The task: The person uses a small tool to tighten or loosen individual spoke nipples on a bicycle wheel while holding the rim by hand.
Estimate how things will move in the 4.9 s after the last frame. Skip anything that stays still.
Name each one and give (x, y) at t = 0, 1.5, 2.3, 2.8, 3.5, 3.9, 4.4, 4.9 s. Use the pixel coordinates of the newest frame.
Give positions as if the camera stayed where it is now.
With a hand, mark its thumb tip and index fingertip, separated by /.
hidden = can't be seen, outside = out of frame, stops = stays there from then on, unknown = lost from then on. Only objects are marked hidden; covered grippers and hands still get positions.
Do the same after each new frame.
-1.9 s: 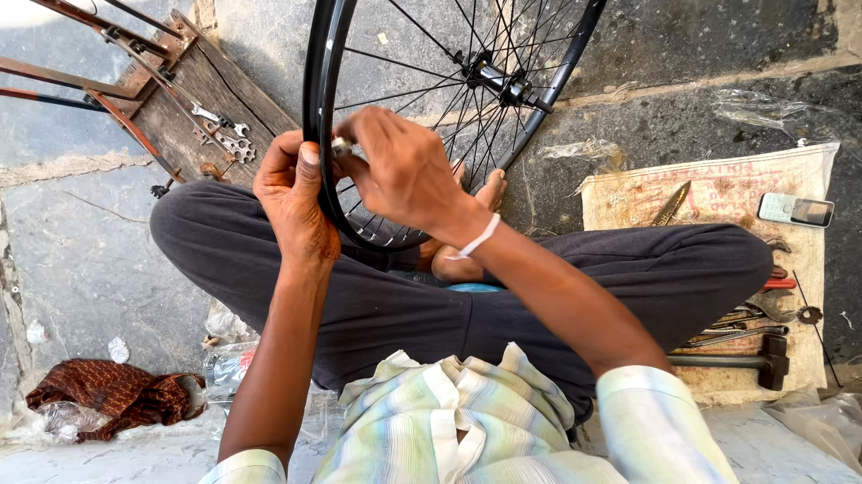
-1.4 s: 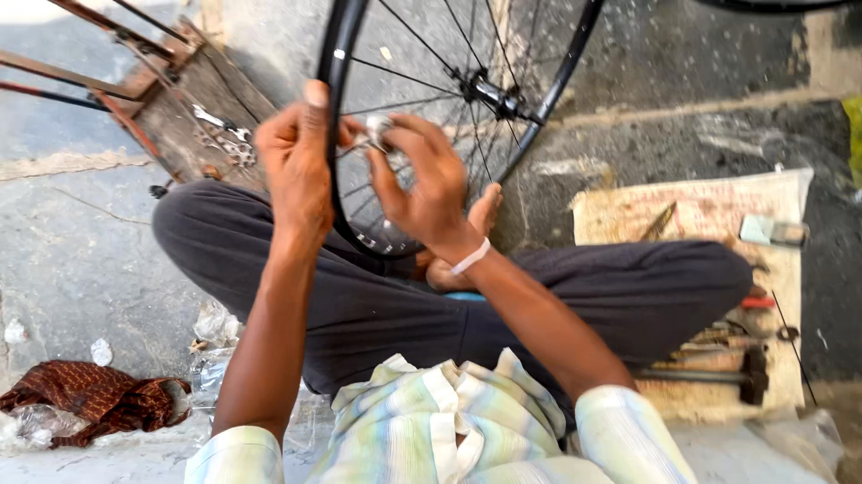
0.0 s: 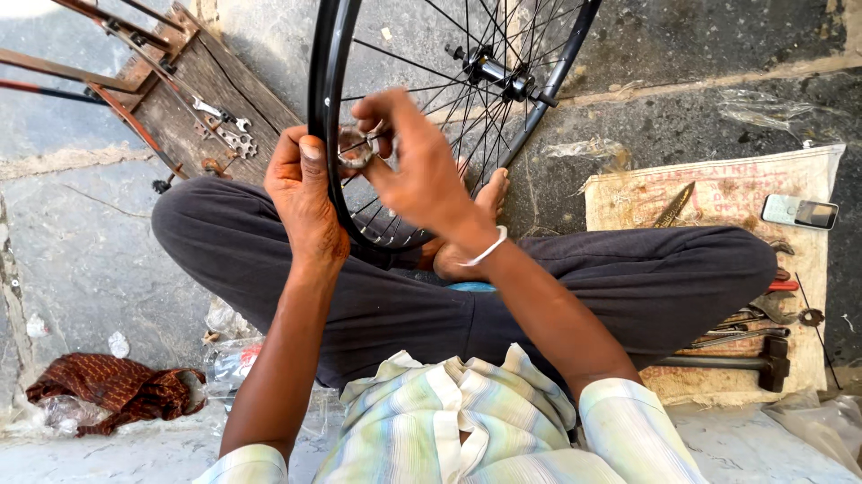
black spoked bicycle wheel: (490, 71) (489, 77) (494, 72) (498, 90) (503, 90) (501, 75) stops
small round metal spoke wrench: (353, 148) (355, 149) (361, 144) (360, 154) (373, 150) (358, 144) (349, 136) (348, 142)
left hand: (309, 151)/(330, 143) (311, 142)/(334, 138) (312, 149)/(321, 120) (322, 155)/(346, 145) (341, 152)/(364, 143) (310, 134)/(327, 139) (313, 138)/(326, 144) (312, 134)/(333, 139)
right hand: (356, 151)/(364, 116) (368, 165)/(371, 152) (361, 173)/(360, 129) (369, 180)/(367, 161) (369, 180)/(380, 153) (357, 155)/(366, 150) (353, 165)/(362, 134) (365, 168)/(356, 120)

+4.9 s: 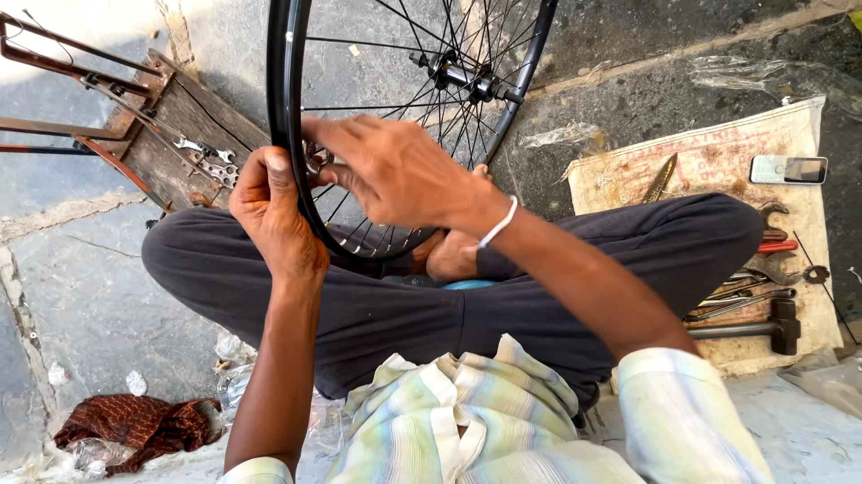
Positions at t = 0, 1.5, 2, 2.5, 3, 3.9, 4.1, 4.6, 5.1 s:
small round metal spoke wrench: (317, 159) (321, 151) (320, 154) (313, 149) (324, 151) (323, 144) (323, 145) (330, 150) (336, 135)
left hand: (273, 156)/(299, 158) (279, 154)/(301, 159) (278, 153)/(308, 154) (276, 149)/(305, 139) (275, 150)/(293, 150) (282, 150)/(299, 155) (276, 146)/(302, 155) (285, 152)/(309, 149) (279, 149)/(290, 134)
right hand: (337, 181)/(321, 136) (327, 139)/(321, 141) (325, 175)/(309, 118) (323, 174)/(325, 139) (331, 177)/(325, 132) (326, 161)/(318, 122) (323, 154)/(328, 129) (347, 174)/(334, 136) (344, 138)/(350, 123)

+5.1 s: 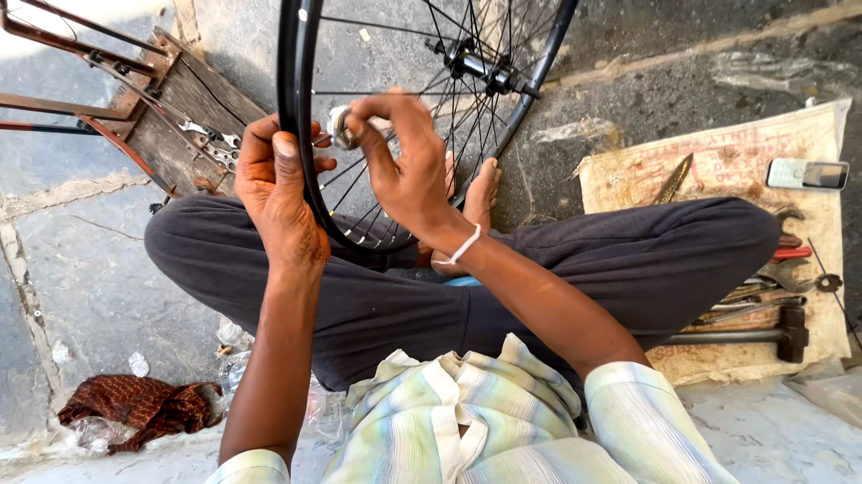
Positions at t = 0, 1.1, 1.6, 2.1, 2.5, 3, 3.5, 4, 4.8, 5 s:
black spoked bicycle wheel: (471, 65) (465, 79) (455, 71) (459, 61) (462, 65) (471, 63) (473, 64) (472, 64) (486, 64) (482, 66)
small round metal spoke wrench: (343, 126) (375, 122) (328, 163) (330, 155) (336, 159) (337, 156) (335, 157) (337, 156) (348, 154) (345, 156)
left hand: (285, 139)/(296, 124) (287, 74)/(335, 131) (293, 154)/(310, 161) (289, 163)/(309, 161) (287, 157)/(308, 159) (294, 151)/(314, 144) (292, 154)/(306, 161) (299, 159)/(325, 145) (311, 155)/(335, 140) (310, 153)/(328, 135)
right hand: (351, 130)/(358, 115) (367, 153)/(382, 133) (350, 189)/(340, 148) (323, 176)/(327, 132) (342, 161)/(328, 93) (338, 177)/(345, 159) (334, 178)/(341, 153) (340, 181)/(351, 164) (352, 183)/(358, 170) (356, 152)/(354, 138)

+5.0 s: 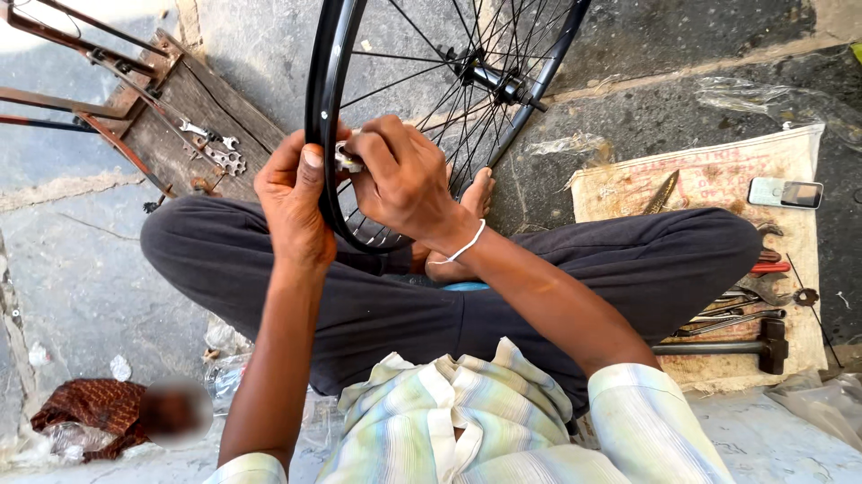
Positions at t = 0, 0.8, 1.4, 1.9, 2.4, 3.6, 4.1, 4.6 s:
black spoked bicycle wheel: (482, 75) (477, 68) (475, 71) (474, 69) (461, 92) (469, 78) (437, 72) (425, 78)
small round metal spoke wrench: (347, 157) (356, 148) (341, 154) (334, 155) (355, 148) (324, 125) (329, 172) (307, 157)
left hand: (314, 153)/(332, 136) (302, 148)/(311, 147) (301, 151)/(314, 158) (301, 157)/(316, 155) (290, 115)/(277, 73) (275, 116)/(296, 132) (287, 177)/(299, 185) (281, 151)/(304, 151)
right hand: (358, 154)/(356, 140) (360, 156)/(371, 132) (341, 183)/(321, 139) (331, 154)/(337, 134) (351, 169)/(364, 143) (328, 151)/(314, 104) (333, 176)/(316, 150) (313, 173)/(311, 162)

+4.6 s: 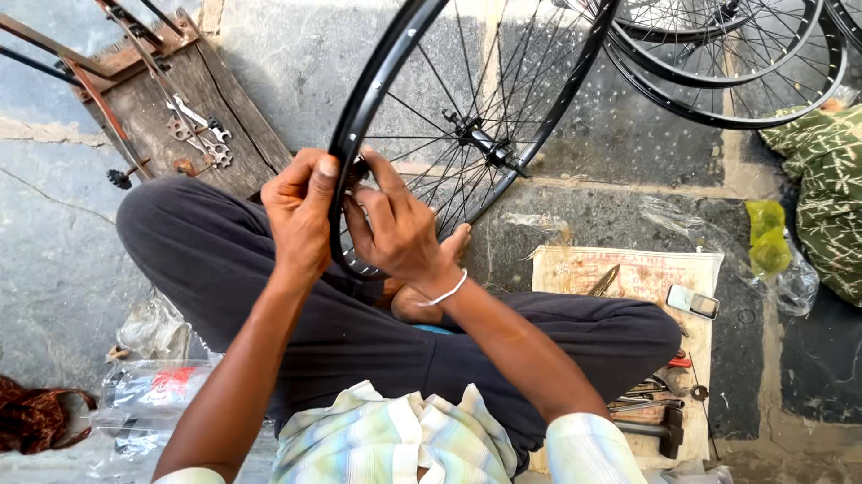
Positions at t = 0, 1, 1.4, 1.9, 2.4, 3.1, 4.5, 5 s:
black spoked bicycle wheel: (478, 140) (497, 139) (476, 157) (471, 168) (482, 168) stops
small round metal spoke wrench: (358, 169) (386, 181) (335, 260) (356, 170) (352, 168) (349, 164) (341, 166) (351, 165)
left hand: (333, 156)/(348, 163) (361, 176)/(375, 180) (329, 154)/(338, 193) (324, 155)/(330, 163) (318, 154)/(341, 160) (316, 161)/(343, 161) (315, 152)/(335, 161) (314, 157)/(331, 153)
right hand: (354, 185)/(365, 175) (537, 145)/(536, 171) (506, 171)/(515, 174) (351, 172)/(360, 153) (345, 184)/(363, 173) (342, 186)/(356, 169) (359, 183)/(362, 154) (345, 184)/(357, 148)

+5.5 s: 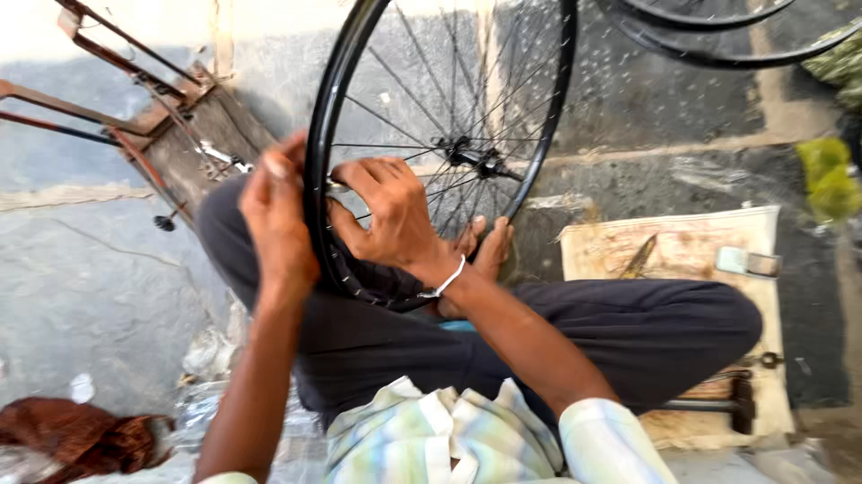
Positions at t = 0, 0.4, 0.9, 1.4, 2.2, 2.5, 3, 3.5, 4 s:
black spoked bicycle wheel: (469, 156) (448, 139) (440, 141) (440, 143) (445, 148) (442, 144) (447, 144) (462, 137) (463, 140)
small round metal spoke wrench: (337, 180) (396, 163) (330, 171) (324, 173) (326, 175) (325, 169) (335, 168) stops
left hand: (272, 143)/(300, 135) (305, 144)/(326, 138) (294, 161)/(315, 172) (292, 163)/(315, 170) (290, 159)/(320, 159) (291, 165)/(326, 161) (296, 155)/(324, 162) (298, 161)/(331, 154) (299, 152)/(323, 160)
right hand: (339, 192)/(341, 173) (384, 189)/(408, 161) (341, 187)/(338, 162) (335, 187)/(341, 156) (325, 184)/(332, 170) (333, 190)/(338, 172) (347, 194)/(342, 159) (340, 193)/(345, 163) (339, 178)/(345, 160)

